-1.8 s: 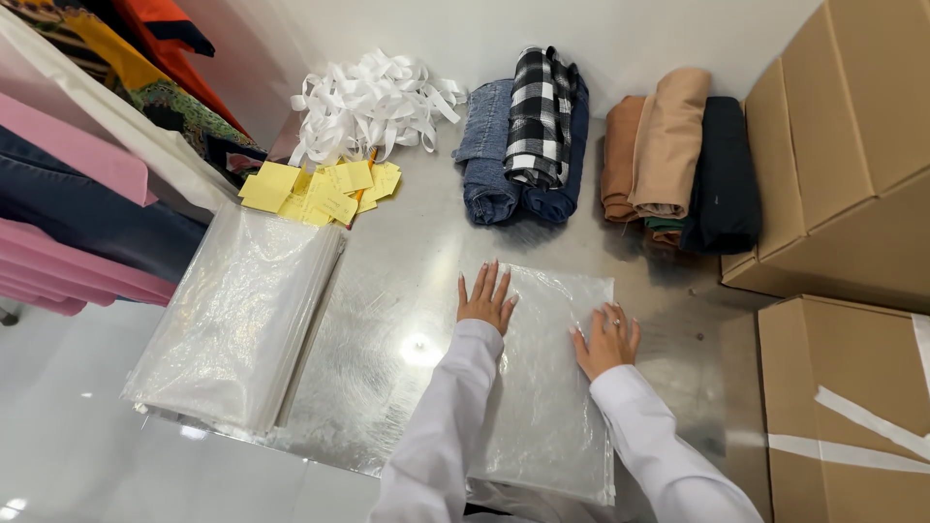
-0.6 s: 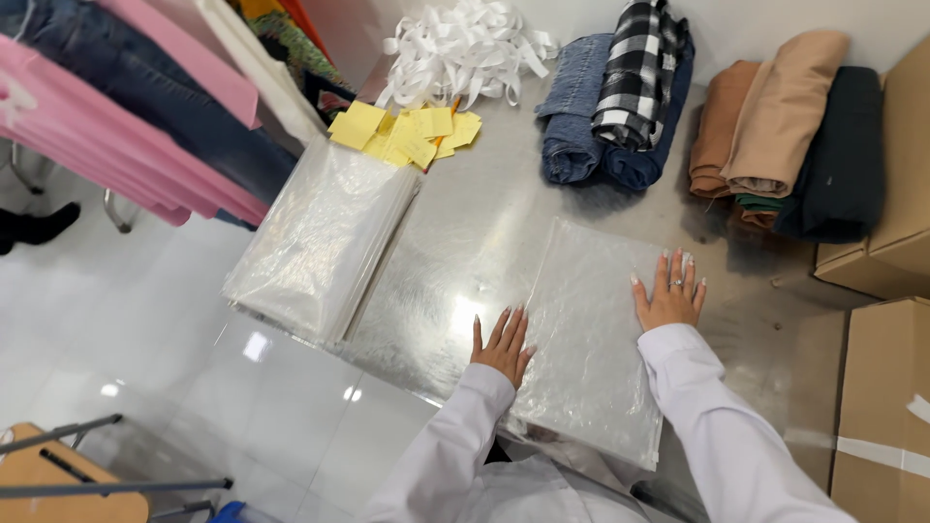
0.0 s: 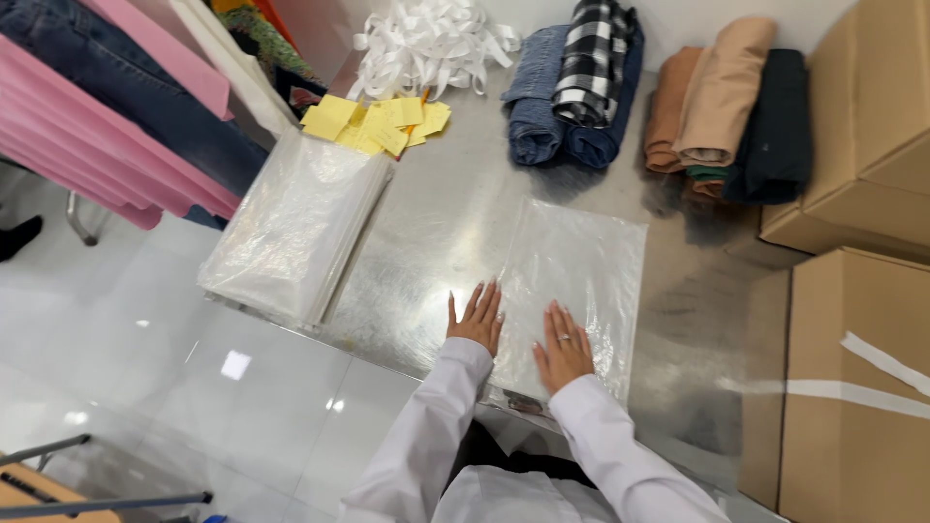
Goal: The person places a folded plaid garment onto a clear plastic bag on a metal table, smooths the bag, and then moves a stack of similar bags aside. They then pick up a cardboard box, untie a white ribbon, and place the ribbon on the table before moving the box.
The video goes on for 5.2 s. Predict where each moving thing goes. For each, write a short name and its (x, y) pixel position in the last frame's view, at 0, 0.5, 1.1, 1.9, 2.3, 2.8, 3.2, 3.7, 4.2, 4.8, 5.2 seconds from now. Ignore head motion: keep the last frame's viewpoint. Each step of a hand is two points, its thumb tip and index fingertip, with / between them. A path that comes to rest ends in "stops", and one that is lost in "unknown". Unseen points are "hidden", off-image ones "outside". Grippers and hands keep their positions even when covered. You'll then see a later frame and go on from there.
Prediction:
clear plastic bag: (570, 302) (566, 323) (536, 312) (304, 228) (301, 233) (306, 235) (310, 236) (315, 235) (305, 229) stops
left hand: (502, 316)/(501, 289) (503, 319)/(494, 288) (478, 297)/(470, 284) (263, 231)/(260, 224) (263, 228)/(261, 224) (260, 227)/(255, 225) (259, 225)/(246, 207) (292, 231)/(299, 208) stops
right hand: (532, 344)/(544, 311) (617, 343)/(639, 318) (573, 303)/(584, 298) (355, 237)/(368, 243) (354, 232)/(366, 240) (369, 234)/(376, 240) (373, 234)/(380, 239) (376, 236)/(385, 241) (324, 222)/(323, 209) (328, 199)/(352, 177) (322, 197)/(347, 173)

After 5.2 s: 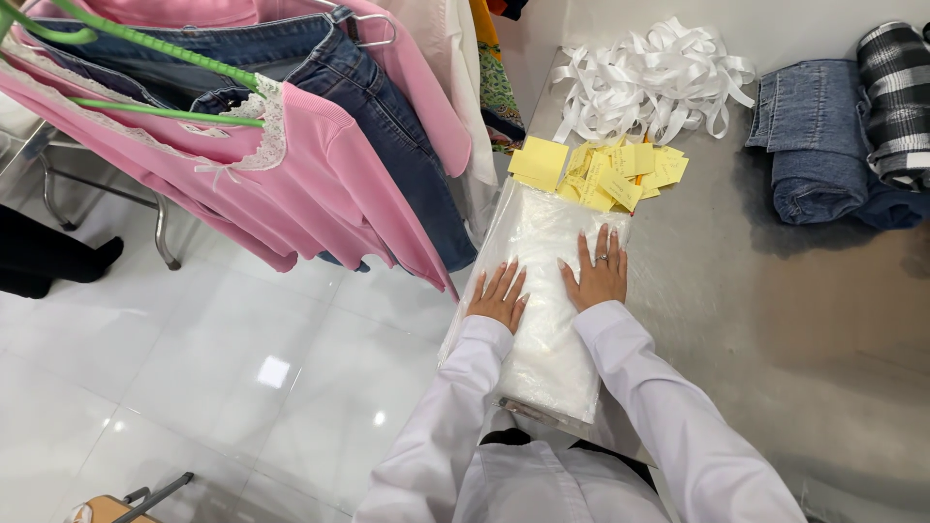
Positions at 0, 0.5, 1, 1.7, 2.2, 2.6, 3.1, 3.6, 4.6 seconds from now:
left hand: (527, 299)/(526, 270) (527, 299)/(526, 271) (528, 303)/(527, 275) (563, 282)/(556, 258) (547, 234)/(538, 211) (522, 235)/(518, 210) (492, 317)/(486, 287) (489, 317)/(486, 289) (490, 276)/(473, 260)
right hand: (560, 263)/(581, 233) (560, 263)/(580, 233) (568, 264)/(581, 238) (573, 268)/(580, 240) (571, 268)/(578, 238) (570, 263)/(579, 237) (571, 266)/(581, 239) (497, 345)/(509, 308) (584, 314)/(616, 285)

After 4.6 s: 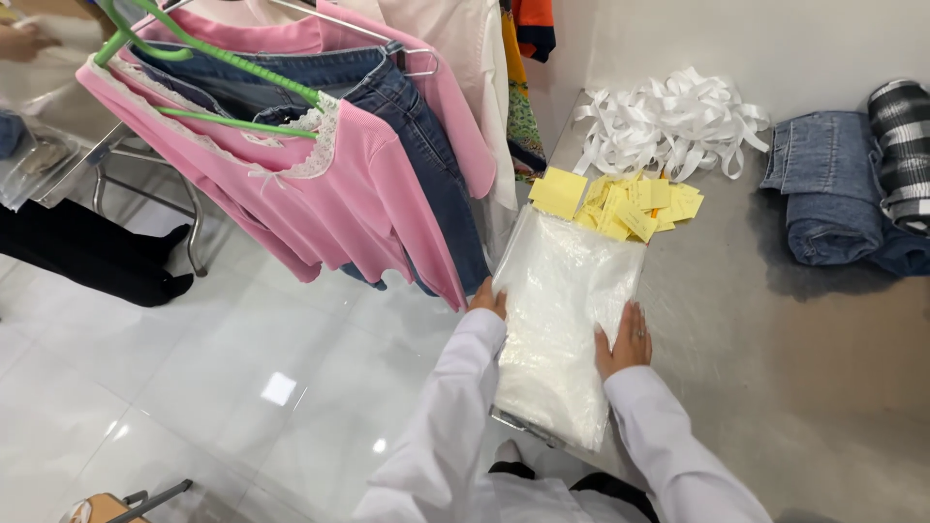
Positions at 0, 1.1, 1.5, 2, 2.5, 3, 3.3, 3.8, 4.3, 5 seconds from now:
left hand: (506, 289)/(490, 273) (500, 293)/(497, 276) (502, 293)/(499, 276) (505, 296)/(502, 277) (504, 295)/(494, 275) (688, 419)/(686, 403) (862, 504)/(849, 482) outside outside outside
right hand: (596, 327)/(629, 301) (630, 324)/(636, 306) (633, 327)/(638, 309) (640, 330)/(643, 312) (671, 326)/(674, 313) (917, 470)/(908, 452) outside outside outside outside

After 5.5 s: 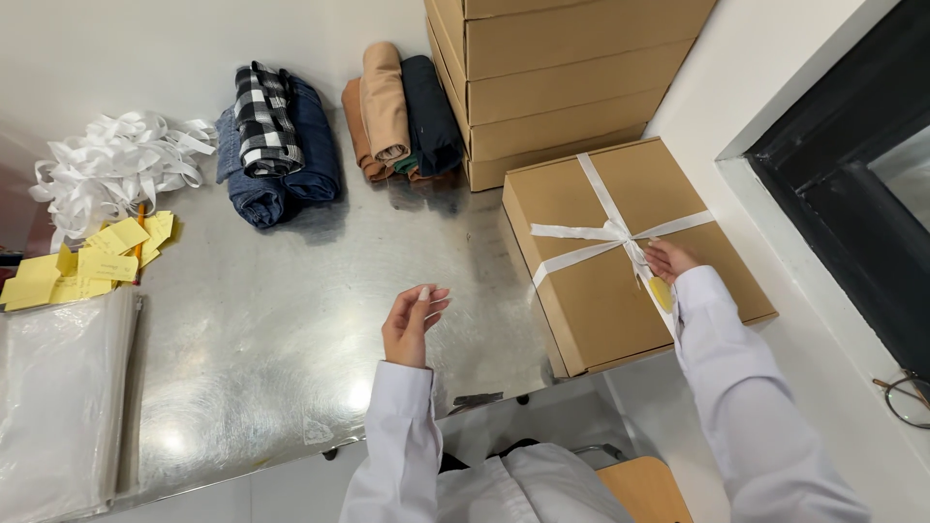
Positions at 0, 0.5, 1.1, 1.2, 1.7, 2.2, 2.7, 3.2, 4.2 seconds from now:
flat brown cardboard box: (629, 250) (629, 250) (623, 255) (597, 262) (424, 319) (266, 347) (248, 348) stops
white satin ribbon: (622, 235) (627, 234) (618, 225) (602, 226) (400, 298) (236, 336) stops
yellow paper tag: (661, 295) (661, 295) hidden hidden hidden hidden (231, 316) (114, 314) outside
left hand: (427, 292)/(432, 286) (470, 277)/(475, 274) (461, 277)/(466, 273) (459, 278)/(465, 276) (335, 350)/(341, 343) (239, 397)/(244, 392) (172, 377)/(185, 373) (182, 373)/(191, 372) (92, 318)/(91, 304)
right hand: (646, 240)/(649, 239) (639, 230)/(637, 236) (620, 234)/(629, 236) (606, 236)/(611, 236) (419, 295)/(423, 287) (266, 326)/(268, 320) (340, 298)/(340, 278) (255, 294)/(260, 278) (69, 302)/(64, 291)

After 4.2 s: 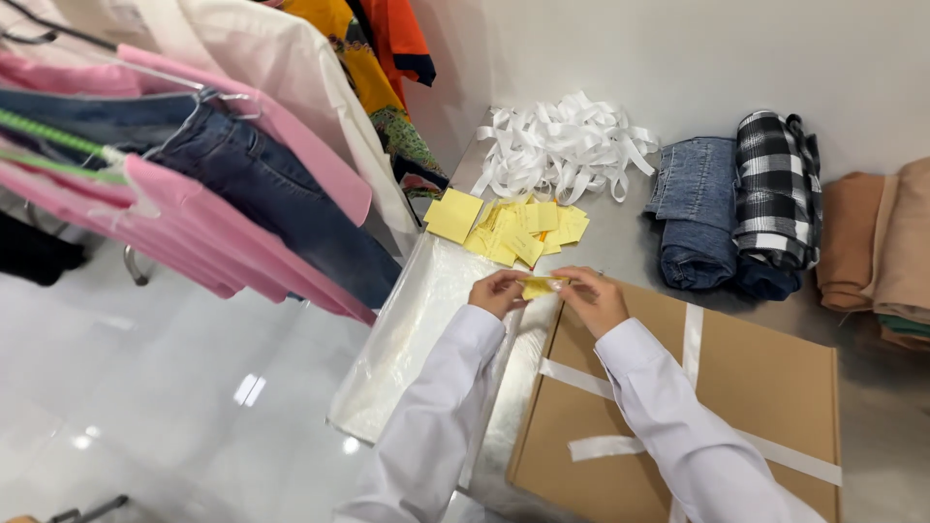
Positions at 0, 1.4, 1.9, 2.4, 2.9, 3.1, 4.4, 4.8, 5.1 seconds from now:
white satin ribbon: (683, 392) (683, 392) (674, 420) (668, 416) (669, 412) (692, 417) (692, 422) (666, 399) (677, 410)
left hand: (524, 286)/(527, 273) (597, 347)/(586, 348) (649, 440)/(630, 421) (641, 437)/(629, 436) (601, 414)/(595, 411) (598, 408)/(591, 407) (658, 461)/(655, 450) (649, 452)/(647, 444) (650, 442)/(647, 435)
right hand: (553, 285)/(552, 271) (656, 329)/(658, 321) (699, 438)/(717, 435) (701, 447)/(716, 453) (800, 469)/(812, 471) (880, 487)/(897, 496) (744, 454)/(750, 433) (660, 429)/(657, 406) (692, 424)/(683, 402)

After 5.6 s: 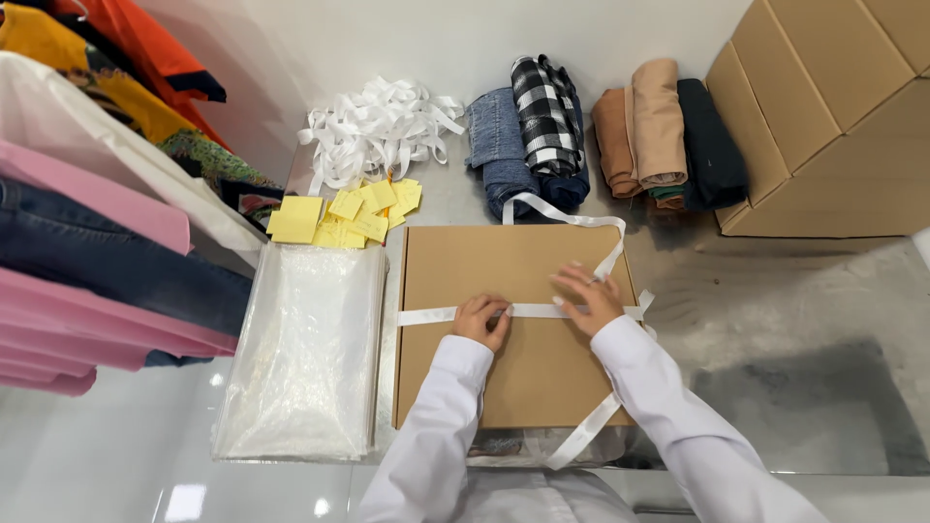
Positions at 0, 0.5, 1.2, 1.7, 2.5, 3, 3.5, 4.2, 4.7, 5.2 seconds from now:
white satin ribbon: (530, 309) (531, 310) (514, 313) (534, 269) (558, 410) (559, 420) (559, 446) (549, 427) (553, 403) (524, 386)
left hand: (510, 312)/(510, 308) (507, 311)/(507, 308) (466, 300)/(451, 312) (431, 257)/(427, 274) (433, 414)/(424, 436) (487, 427)/(473, 439) (569, 427)/(560, 424) (560, 448)/(544, 443) (545, 370)/(558, 368) (512, 350)/(519, 361)
right hand: (560, 306)/(549, 277) (634, 251)/(648, 233) (570, 303)/(576, 309) (635, 248)/(637, 255) (669, 363)/(676, 376) (625, 418)/(626, 407) (565, 472)/(558, 468) (545, 410)/(537, 412) (582, 380)/(587, 355) (541, 400)/(531, 386)

